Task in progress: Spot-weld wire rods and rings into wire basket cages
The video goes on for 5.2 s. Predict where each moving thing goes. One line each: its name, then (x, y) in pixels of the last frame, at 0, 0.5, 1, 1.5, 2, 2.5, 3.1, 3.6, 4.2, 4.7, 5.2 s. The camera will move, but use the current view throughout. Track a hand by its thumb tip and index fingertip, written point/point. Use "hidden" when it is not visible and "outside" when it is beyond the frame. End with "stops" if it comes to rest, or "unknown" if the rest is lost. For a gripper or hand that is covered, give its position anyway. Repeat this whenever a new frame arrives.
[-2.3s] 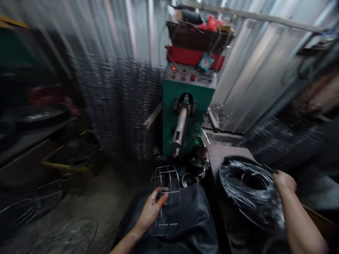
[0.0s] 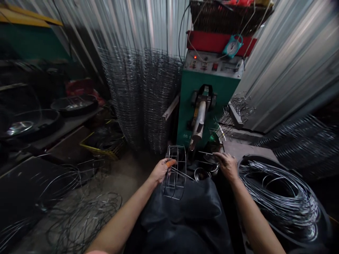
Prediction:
wire basket cage: (175, 172) (181, 167) (182, 164) (182, 164) (181, 165) (181, 163) (180, 162) (181, 163) (181, 165) (182, 161) (182, 159)
left hand: (177, 161)/(175, 162) (183, 156)/(180, 157) (184, 154)/(182, 155) (184, 152)/(181, 153) (184, 152)/(181, 153) (184, 152)/(181, 152) (184, 152)/(181, 152) (185, 152)/(181, 153) (184, 151)/(181, 152) stops
right hand: (216, 156)/(213, 154) (207, 156)/(203, 156) (206, 153)/(203, 154) (206, 153)/(203, 151) (216, 166)/(215, 161) (215, 163)/(212, 161) (214, 162)/(212, 161) (213, 160)/(216, 156) (203, 159)/(200, 157) (205, 159)/(202, 158) (205, 156)/(203, 155)

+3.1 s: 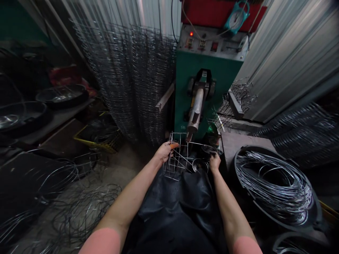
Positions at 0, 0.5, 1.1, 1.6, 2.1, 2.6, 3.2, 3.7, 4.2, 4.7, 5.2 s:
wire basket cage: (176, 155) (177, 157) (176, 158) (178, 154) (177, 152) (177, 152) (178, 150) (178, 150) (178, 148) (162, 170) (180, 207)
U-shaped wire rods: (201, 147) (201, 148) (198, 149) (198, 147) (197, 145) (196, 145) (197, 142) (197, 142) (197, 141) (194, 167) (222, 173)
left hand: (180, 145)/(177, 145) (180, 145)/(176, 145) (180, 144)/(177, 144) (179, 143)/(176, 143) (180, 142)/(177, 143) (180, 141)/(177, 142) (181, 137)/(178, 138) (181, 138)/(178, 138) (181, 137)/(178, 138) (160, 163)/(157, 162) (166, 174)/(171, 175)
right hand: (212, 154)/(209, 152) (211, 152)/(214, 148) (200, 151)/(197, 150) (202, 151)/(199, 150) (202, 148)/(200, 147) (202, 147)/(199, 147) (201, 143)/(199, 143) (202, 143)/(200, 143) (202, 143)/(200, 143) (228, 170)/(229, 160) (197, 209)/(192, 206)

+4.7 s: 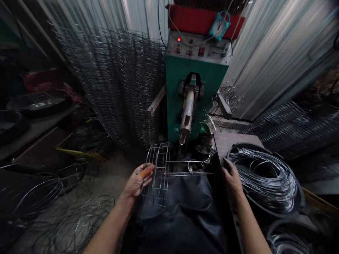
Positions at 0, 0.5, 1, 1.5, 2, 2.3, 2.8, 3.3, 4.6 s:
wire basket cage: (158, 174) (178, 210) (186, 183) (180, 174) (170, 176) (169, 171) (173, 166) (173, 163) (174, 160)
U-shaped wire rods: (190, 168) (216, 172) (216, 184) (209, 175) (192, 170) (189, 165) (191, 159) (189, 156) (191, 150)
left hand: (155, 168)/(152, 167) (162, 178)/(167, 179) (161, 176)/(161, 169) (179, 182)/(174, 168) (170, 176)/(164, 164) (168, 168)/(163, 160) (171, 160)/(167, 154) (172, 156)/(167, 151) (175, 147)/(170, 146)
right hand: (222, 168)/(222, 158) (195, 210)/(189, 207) (198, 195)/(194, 198) (183, 189)/(184, 190) (195, 166)/(195, 161) (194, 162)/(195, 162) (194, 156)/(195, 158) (193, 153)/(194, 155) (193, 144)/(194, 146)

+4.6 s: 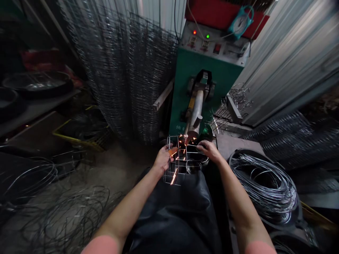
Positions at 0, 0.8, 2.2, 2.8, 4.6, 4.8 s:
wire basket cage: (176, 160) (176, 161) (177, 152) (177, 151) (169, 234) (173, 245)
U-shaped wire rods: (194, 152) (195, 152) (194, 147) (194, 146) (192, 161) (199, 139)
left hand: (179, 147)/(173, 145) (179, 147)/(173, 145) (179, 139)/(173, 138) (179, 139)/(174, 137) (176, 167)/(185, 151) (178, 145)/(183, 134)
right hand: (197, 146)/(198, 148) (199, 152)/(201, 153) (195, 143)/(196, 146) (195, 144)/(196, 145) (205, 168)/(202, 159) (220, 156)/(214, 145)

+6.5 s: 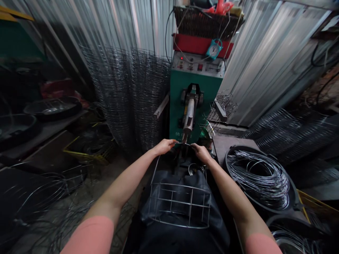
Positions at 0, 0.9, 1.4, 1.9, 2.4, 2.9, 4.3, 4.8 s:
wire basket cage: (180, 205) (180, 203) (180, 200) (180, 197) (178, 199) (178, 199) (172, 203) (171, 216)
U-shaped wire rods: (184, 144) (183, 144) (183, 144) (184, 143) (183, 143) (183, 142) (179, 145) (190, 153)
left hand: (175, 145)/(179, 143) (175, 144)/(178, 143) (175, 144)/(178, 143) (174, 144)/(178, 142) (173, 144)/(177, 142) (173, 144)/(177, 142) (147, 202)/(156, 200) (149, 210)/(149, 205)
right hand: (192, 148)/(189, 146) (192, 148)/(190, 146) (192, 147)/(190, 147) (194, 146)/(193, 151) stops

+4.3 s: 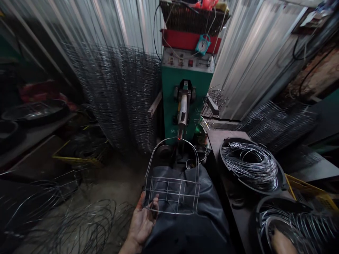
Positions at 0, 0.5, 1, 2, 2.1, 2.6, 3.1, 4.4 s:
wire basket cage: (172, 194) (171, 204) (166, 170) (165, 168) (166, 168) (166, 167) (166, 165) (164, 162)
U-shaped wire rods: (175, 140) (186, 145) (184, 151) (179, 147) (179, 146) (179, 146) (177, 145) (175, 143)
left hand: (147, 196)/(156, 193) (150, 201)/(149, 197) (168, 175)/(159, 172) (164, 171)/(158, 169) (164, 171)/(158, 169) (164, 170)/(158, 168) (164, 167)/(158, 165) (163, 161)/(157, 160)

